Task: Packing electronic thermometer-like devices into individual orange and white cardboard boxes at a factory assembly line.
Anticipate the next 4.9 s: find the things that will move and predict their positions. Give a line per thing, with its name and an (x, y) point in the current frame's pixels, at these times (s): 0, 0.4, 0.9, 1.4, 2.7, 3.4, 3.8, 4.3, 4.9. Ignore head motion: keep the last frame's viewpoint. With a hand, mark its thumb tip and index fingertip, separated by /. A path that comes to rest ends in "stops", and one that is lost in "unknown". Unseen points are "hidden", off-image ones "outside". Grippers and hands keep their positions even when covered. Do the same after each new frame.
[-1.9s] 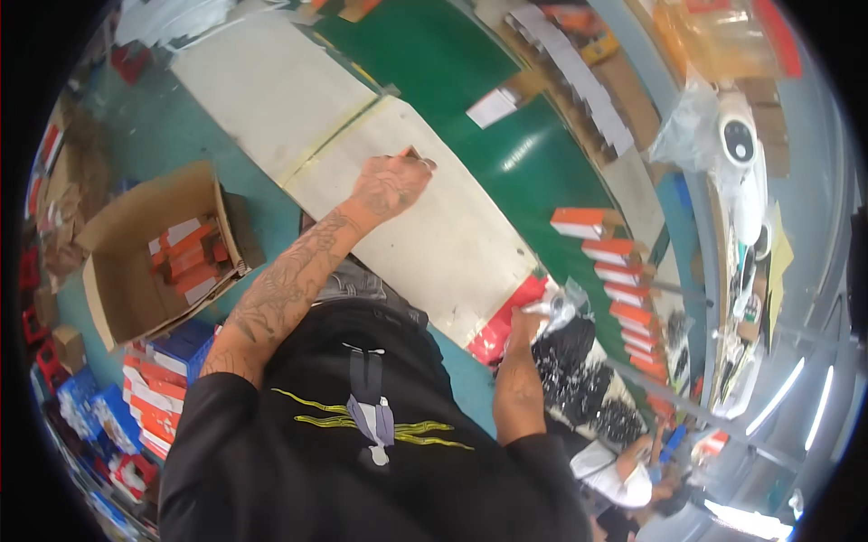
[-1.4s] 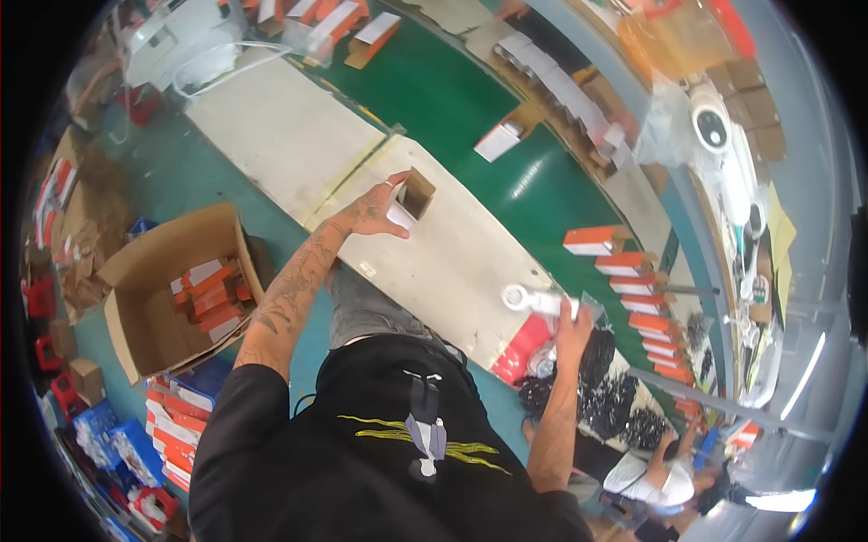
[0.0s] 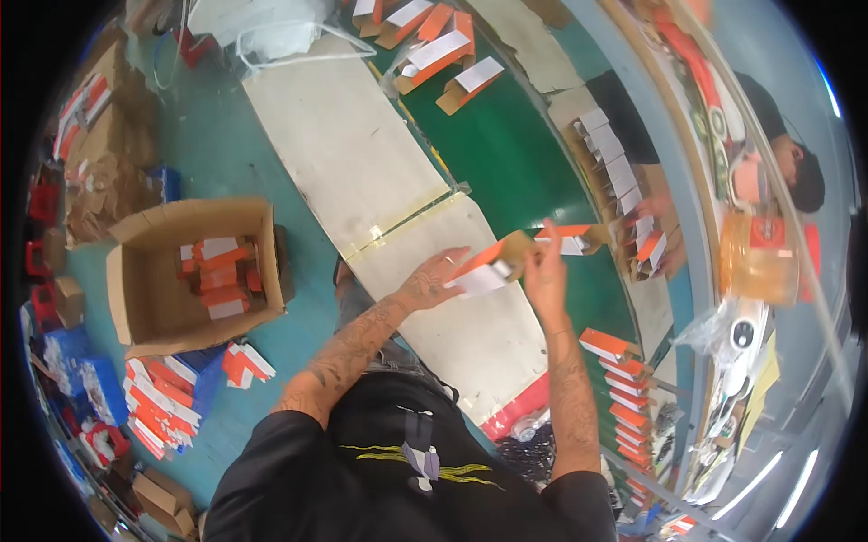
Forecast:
orange and white box: (488, 267) (547, 187) (569, 223) stops
orange and white box: (471, 83) (471, 83) (508, 94) (478, 304) (474, 320) (480, 320) (486, 321) (544, 183) (561, 205)
orange and white box: (434, 58) (434, 58) (434, 58) (434, 58) (434, 58) (434, 58) (434, 58) (434, 58) (476, 97)
white device in plastic bag: hidden hidden hidden hidden (543, 378) (485, 335) hidden hidden hidden
left hand: (464, 286)/(465, 253) (396, 260)/(391, 250) (384, 261)/(379, 251) (461, 313)/(481, 277) (457, 333)/(456, 313) (466, 337)/(471, 312) (467, 328)/(476, 298) (378, 263)/(371, 250) (370, 258)/(365, 247)
right hand: (530, 252)/(536, 233) (584, 184)/(587, 174) (492, 116)/(500, 124) (498, 303)/(487, 284) (552, 384)/(575, 370) (493, 343)/(493, 329) (504, 321)/(508, 312) (562, 170)/(567, 164) (458, 125)/(449, 102)

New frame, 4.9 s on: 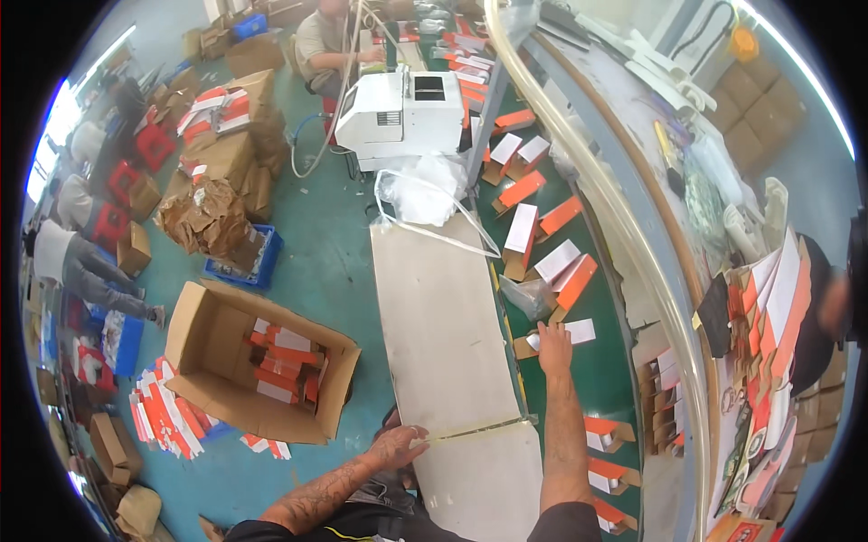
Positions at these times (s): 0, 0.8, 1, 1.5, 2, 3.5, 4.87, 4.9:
orange and white box: (563, 336) (497, 538) (504, 514) (483, 517) (488, 513) (490, 516) (588, 424) (593, 428)
left hand: (423, 446)/(421, 434) (479, 527)/(490, 516) (484, 522)/(493, 504) (461, 518)/(469, 500) (470, 519)/(481, 492) (472, 527)/(485, 505) (415, 454)/(418, 433) (415, 455)/(419, 435)
right hand: (539, 345)/(538, 321) outside/(501, 537) outside outside outside outside (624, 420)/(626, 412) (625, 420)/(627, 412)

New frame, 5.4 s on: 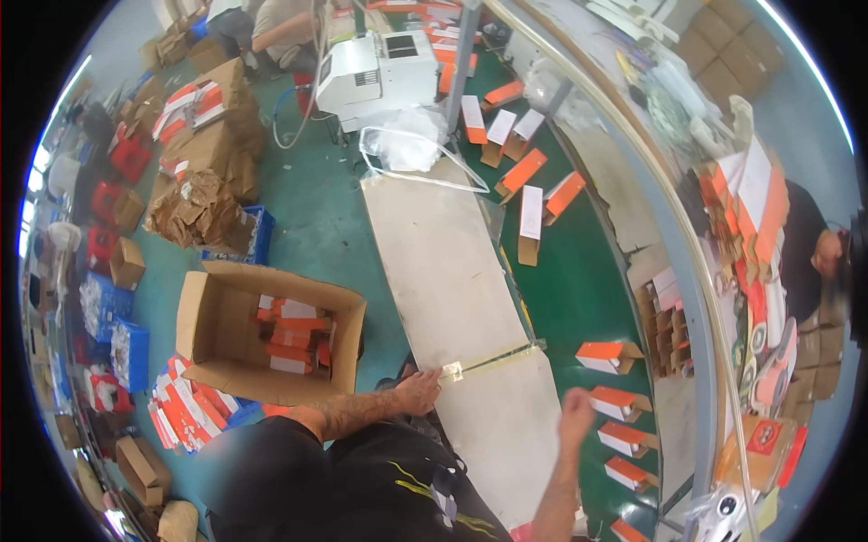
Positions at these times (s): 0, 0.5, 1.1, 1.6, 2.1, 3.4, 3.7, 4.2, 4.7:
left hand: (430, 405)/(434, 386) (426, 408)/(434, 385) (423, 405)/(431, 380) (417, 386)/(426, 375) (407, 374)/(418, 368) (401, 392)/(401, 382) (386, 363)/(385, 354) (418, 408)/(419, 399) (416, 515)/(422, 508)
right hand: (571, 397)/(572, 395) (479, 453)/(479, 455) (474, 457)/(475, 458) (452, 441)/(461, 443) (450, 433)/(458, 437) (455, 441)/(459, 446) (447, 410)/(447, 414) (414, 480)/(411, 477) (331, 532)/(325, 522)

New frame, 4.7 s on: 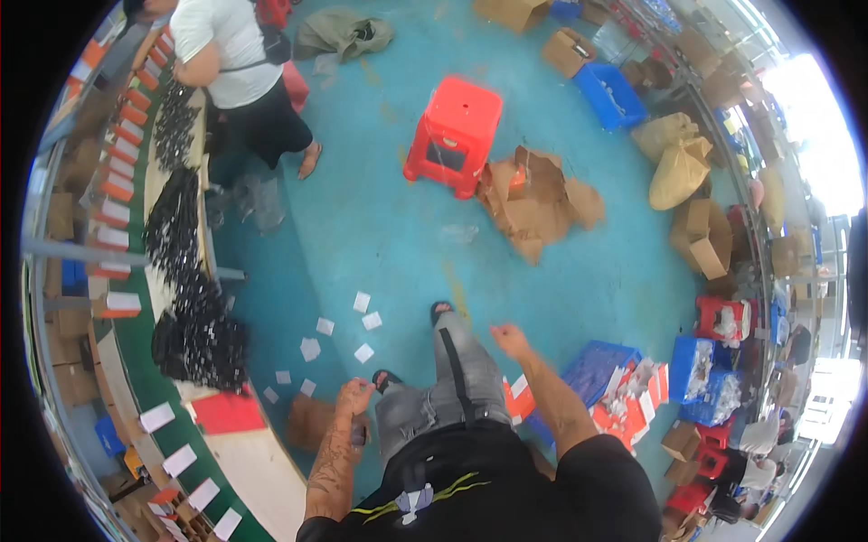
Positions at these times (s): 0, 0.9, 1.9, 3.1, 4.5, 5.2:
red plastic stool: (454, 134) (442, 141) (379, 466) (405, 479) (467, 529) (406, 444)
large open cardboard carton: (495, 534) (495, 534) (495, 534) (495, 534) outside outside
left hand: (370, 383)/(365, 383) (425, 154)/(402, 163) (401, 470)/(406, 485) (448, 528)/(446, 540) (520, 521)/(512, 514) outside
right hand: (488, 329)/(494, 334) (482, 152)/(466, 157) (351, 427)/(364, 428) (391, 474)/(386, 469) outside (426, 432)/(422, 432)

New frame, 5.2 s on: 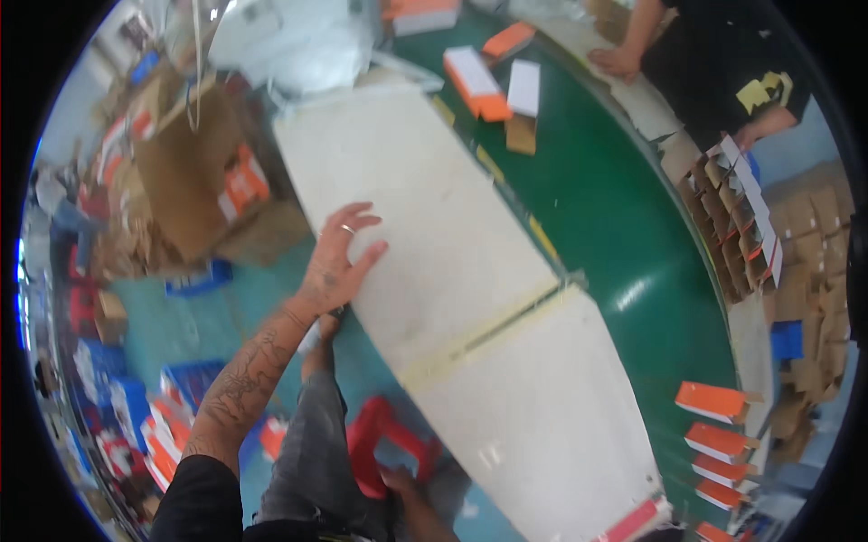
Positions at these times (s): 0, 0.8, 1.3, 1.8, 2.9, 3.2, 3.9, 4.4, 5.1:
red plastic stool: (388, 444) hidden hidden (347, 314) hidden hidden hidden hidden hidden
left hand: (348, 248)/(342, 225) (382, 214)/(383, 177) (384, 218)/(388, 183) (398, 213)/(402, 182) (386, 225)/(391, 196) (385, 239)/(397, 208) (391, 227)/(395, 209) (387, 228)/(391, 215) (427, 128)/(419, 126)
right hand: (371, 471)/(373, 459) (404, 141)/(410, 129) (431, 229)/(446, 215) (403, 384)/(425, 377) (331, 218)/(332, 212) (349, 226)/(352, 220) (331, 307)/(339, 297) (463, 178)/(455, 185) (448, 180)/(444, 190)

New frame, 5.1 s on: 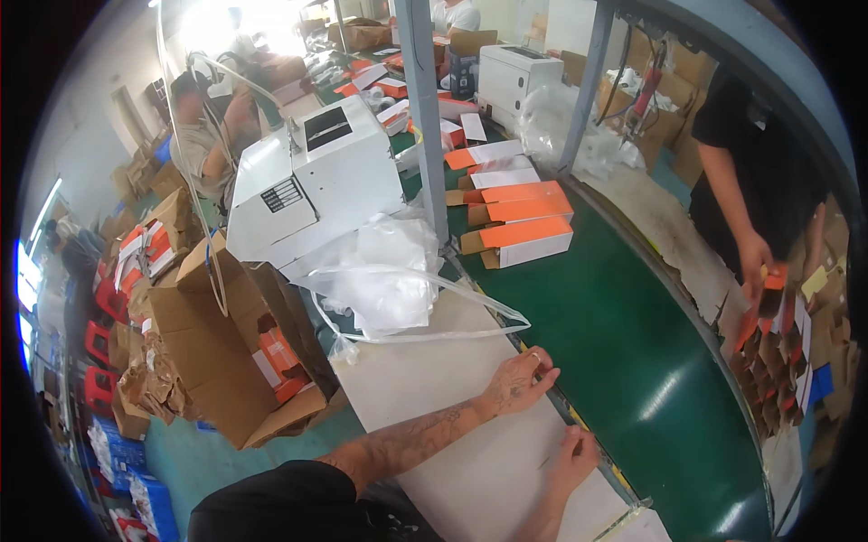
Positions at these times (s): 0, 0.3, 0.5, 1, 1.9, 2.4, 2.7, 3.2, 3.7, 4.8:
right hand: (575, 429)/(567, 433) (569, 429)/(563, 433) (570, 430)/(564, 433) (579, 425)/(574, 423) (562, 380)/(562, 379) (567, 381)/(564, 381) (570, 382)/(568, 378) (573, 383)/(568, 380) (567, 385)/(564, 384) (575, 388)/(577, 382)

